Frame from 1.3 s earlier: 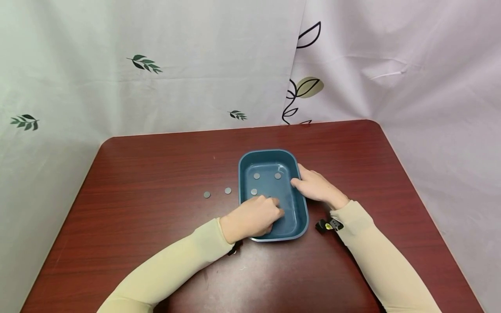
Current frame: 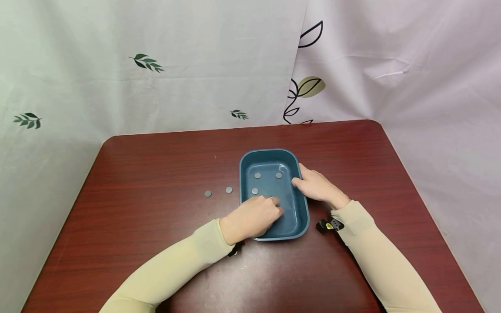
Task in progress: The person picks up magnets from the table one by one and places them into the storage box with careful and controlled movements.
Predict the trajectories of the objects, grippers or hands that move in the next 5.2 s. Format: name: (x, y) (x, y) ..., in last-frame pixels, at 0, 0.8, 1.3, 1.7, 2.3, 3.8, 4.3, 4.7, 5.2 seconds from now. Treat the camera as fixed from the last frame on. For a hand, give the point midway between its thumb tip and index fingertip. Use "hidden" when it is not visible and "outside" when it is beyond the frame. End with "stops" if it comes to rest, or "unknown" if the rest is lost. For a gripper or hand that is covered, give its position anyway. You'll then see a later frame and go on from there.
left hand: (270, 217) (258, 211) (236, 197) (219, 192) (208, 195) (205, 194) stops

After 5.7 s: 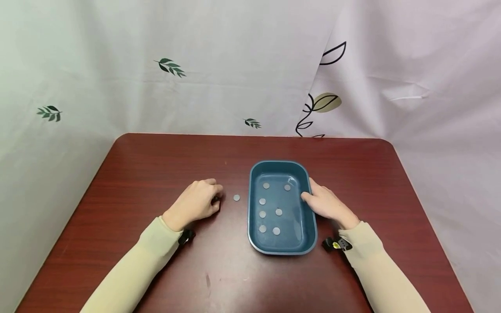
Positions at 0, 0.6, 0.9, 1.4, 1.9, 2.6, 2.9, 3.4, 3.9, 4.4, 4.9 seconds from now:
left hand: (212, 201) (248, 193) (263, 197) (276, 198) (278, 199) (278, 197) (279, 195) (281, 193) (282, 194) (270, 191) (248, 185)

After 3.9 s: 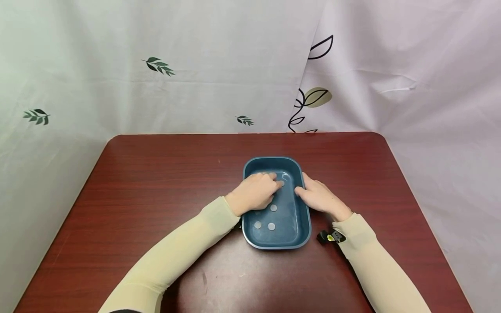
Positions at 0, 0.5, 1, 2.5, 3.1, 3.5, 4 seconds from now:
left hand: (275, 190) (263, 188) (240, 182) (228, 199) (225, 200) (224, 200) (221, 202)

